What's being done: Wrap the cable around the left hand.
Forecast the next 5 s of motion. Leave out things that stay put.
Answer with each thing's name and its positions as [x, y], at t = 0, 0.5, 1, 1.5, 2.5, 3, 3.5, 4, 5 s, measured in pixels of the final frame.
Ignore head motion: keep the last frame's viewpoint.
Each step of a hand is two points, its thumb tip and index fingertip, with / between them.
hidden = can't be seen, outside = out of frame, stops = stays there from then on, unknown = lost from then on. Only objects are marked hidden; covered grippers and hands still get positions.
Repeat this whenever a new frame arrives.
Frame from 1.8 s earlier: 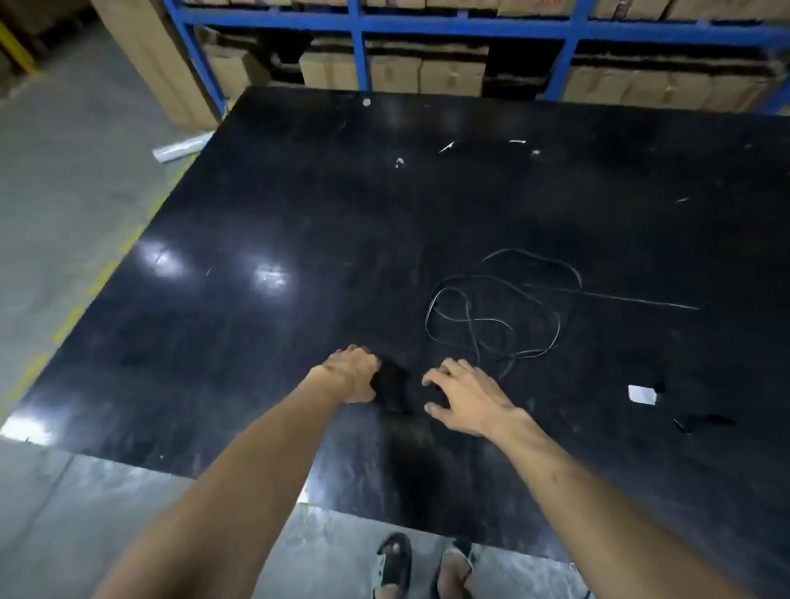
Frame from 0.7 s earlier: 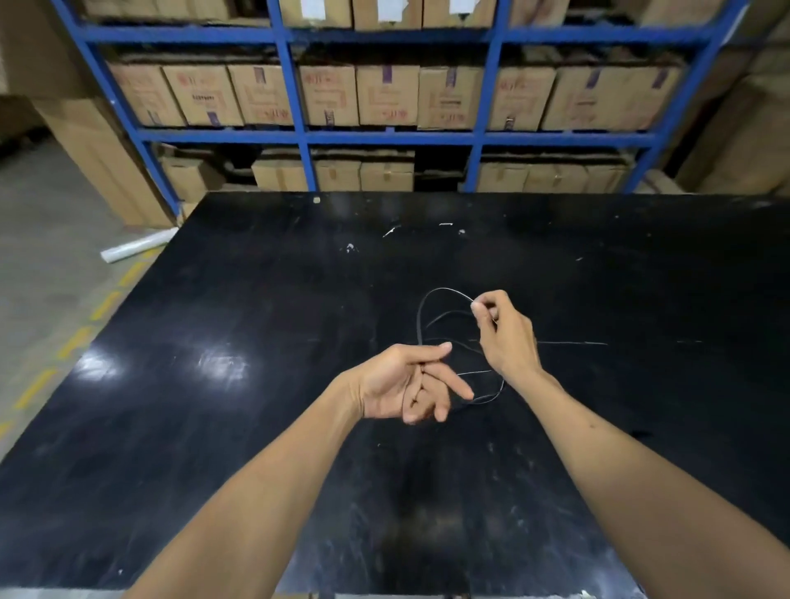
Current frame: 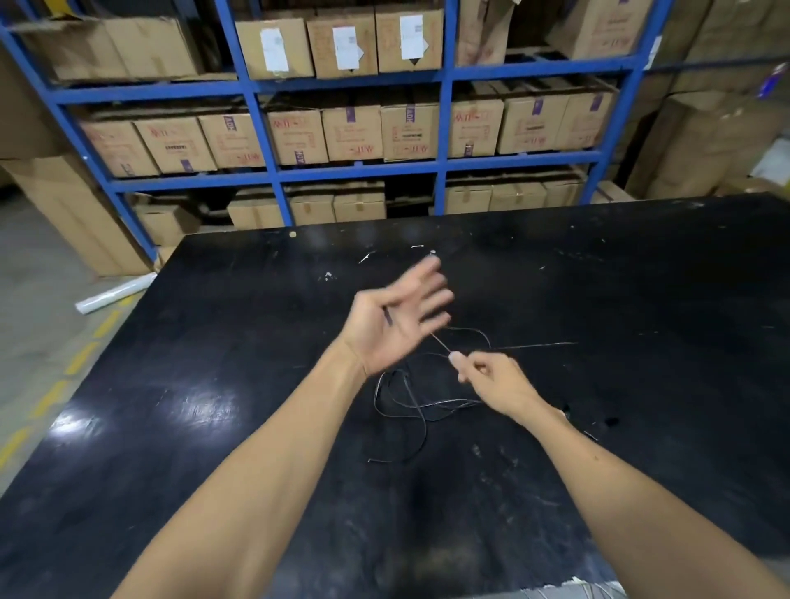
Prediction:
black cable: [426, 389] [444, 380] [428, 355] [455, 346] [423, 228] [428, 293] [353, 189] [448, 251] [429, 202]
left hand: [423, 290]/[444, 270] [439, 316]/[464, 310] [358, 180]/[381, 168] [445, 242]/[481, 238] [385, 171]/[420, 153] [429, 270]/[451, 274] [316, 132]/[345, 118] [426, 202]/[472, 195] [399, 158]/[447, 150]
right hand: [452, 354]/[462, 381] [514, 247]/[516, 241] [445, 341]/[443, 349] [469, 219]/[460, 217] [456, 255]/[449, 276] [476, 217]/[474, 210] [455, 301]/[458, 314] [463, 228]/[446, 231] [436, 274]/[419, 284]

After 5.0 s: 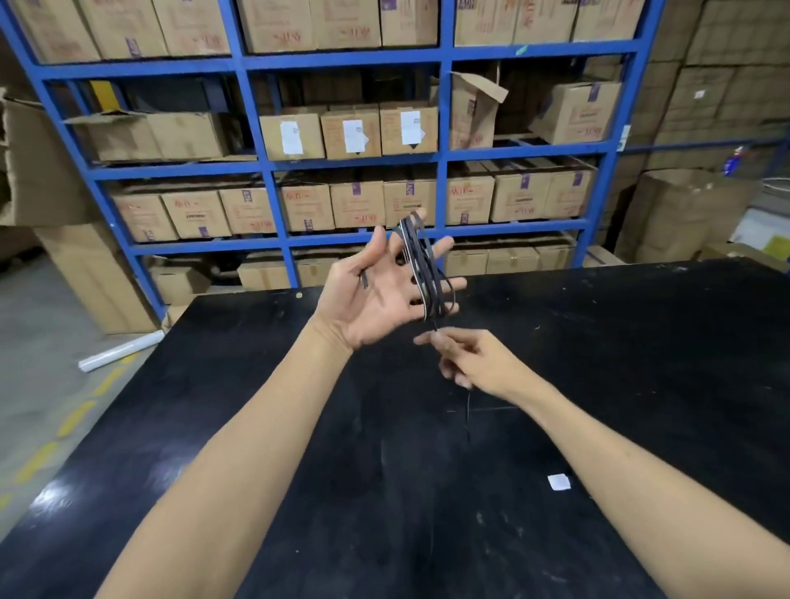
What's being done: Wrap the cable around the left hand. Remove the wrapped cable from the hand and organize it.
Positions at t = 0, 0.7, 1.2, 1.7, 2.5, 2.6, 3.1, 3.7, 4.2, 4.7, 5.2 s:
black cable: [425, 272] [419, 307] [405, 321] [403, 252] [453, 332] [441, 318] [440, 314] [443, 306] [443, 327] [457, 323] [482, 336]
left hand: [397, 238]/[438, 232] [405, 273]/[443, 272] [408, 300]/[419, 317] [375, 225]/[406, 221] [450, 287]/[462, 317] [436, 273]/[434, 303] [400, 247]/[398, 319] [408, 258]/[423, 303] [410, 266]/[435, 302] [430, 292]/[450, 307] [467, 316]/[472, 309]
right hand: [432, 335]/[417, 344] [434, 293]/[422, 290] [444, 314]/[445, 313] [436, 321]/[422, 320] [477, 284]/[466, 281] [478, 291]/[462, 286] [456, 289]/[446, 307] [462, 277]/[449, 258] [460, 306]/[453, 278] [477, 290]/[475, 282] [497, 308]/[486, 299]

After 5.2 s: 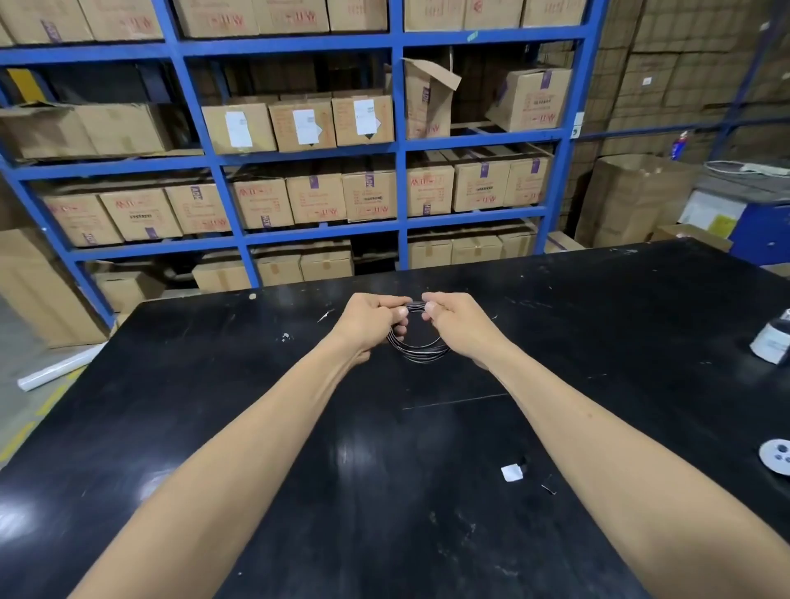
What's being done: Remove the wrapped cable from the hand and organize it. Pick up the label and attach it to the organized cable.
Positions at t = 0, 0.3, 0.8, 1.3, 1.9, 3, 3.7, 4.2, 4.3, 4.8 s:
black cable: [418, 333] [434, 336] [454, 353] [462, 401] [443, 384] [466, 371] [460, 361] [455, 354] [440, 347] [428, 348]
white label: [512, 473] [512, 473] [512, 473] [511, 471] [455, 370] hidden hidden [459, 341] [443, 338] [437, 358]
left hand: [401, 314]/[408, 306] [426, 316]/[433, 309] [446, 336]/[451, 341] [449, 385]/[451, 388] [427, 370]/[430, 372] [455, 354]/[462, 351] [455, 351]/[464, 341] [443, 345]/[452, 343] [425, 344]/[432, 337] [422, 334]/[424, 343]
right hand: [432, 304]/[423, 294] [447, 308]/[440, 308] [462, 334]/[454, 332] [513, 460]/[502, 445] [464, 366]/[459, 365] [489, 373]/[488, 360] [474, 329]/[470, 332] [463, 325]/[457, 315] [456, 323]/[448, 306] [450, 343]/[442, 341]

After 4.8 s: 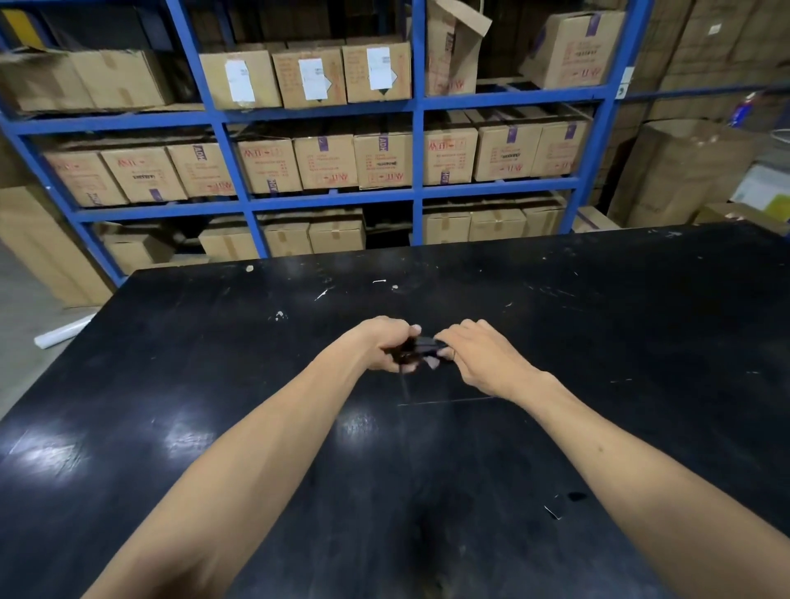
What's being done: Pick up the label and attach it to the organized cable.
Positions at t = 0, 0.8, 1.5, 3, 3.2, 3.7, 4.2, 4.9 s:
black cable: [421, 350] [444, 355] [443, 361] [505, 434] [502, 439] [475, 424] [486, 370] [473, 366]
white label: [431, 362] [438, 383] [449, 376] [510, 436] [508, 439] [481, 431] [498, 383] [479, 383]
black tape strip: [563, 505] [563, 505] [563, 505] [561, 495] [560, 497] [513, 437] [484, 346] [479, 337]
left hand: [415, 332]/[417, 344] [429, 334]/[432, 320] [428, 342]/[427, 359] [490, 411]/[494, 409] [488, 414]/[493, 413] [460, 402]/[465, 400] [476, 361]/[463, 349] [468, 350]/[468, 339]
right hand: [447, 346]/[438, 342] [448, 340]/[444, 347] [447, 342]/[440, 328] [570, 509]/[561, 486] [561, 489]/[554, 483] [522, 442]/[529, 445] [487, 363]/[484, 364] [482, 346]/[474, 329]

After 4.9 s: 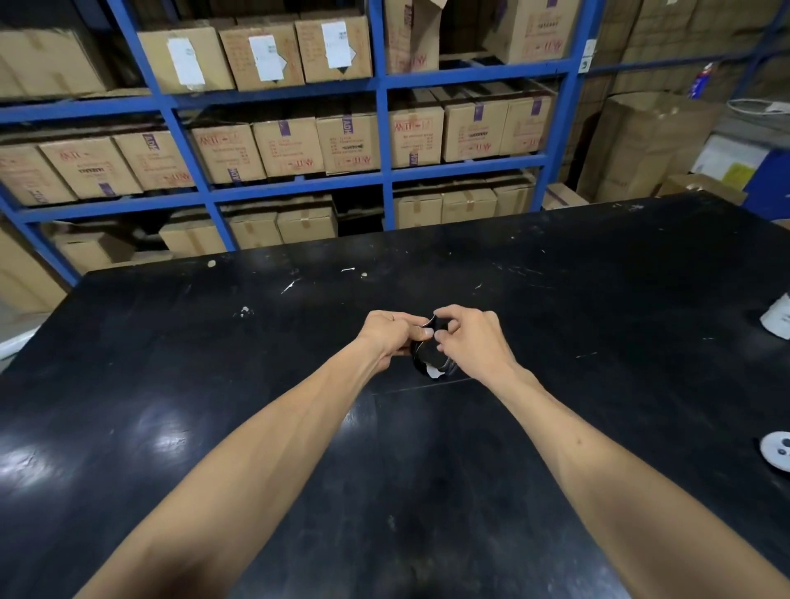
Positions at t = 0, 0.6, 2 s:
black cable: [436, 352] [441, 362] [411, 439]
white label: [433, 372] [430, 379] [391, 427]
black tape strip: [438, 324] [431, 329] [428, 418]
left hand: [430, 337]/[430, 326] [426, 341]/[434, 334] [394, 431]/[388, 426]
right hand: [444, 331]/[435, 315] [439, 320]/[437, 310] [441, 420]/[445, 417]

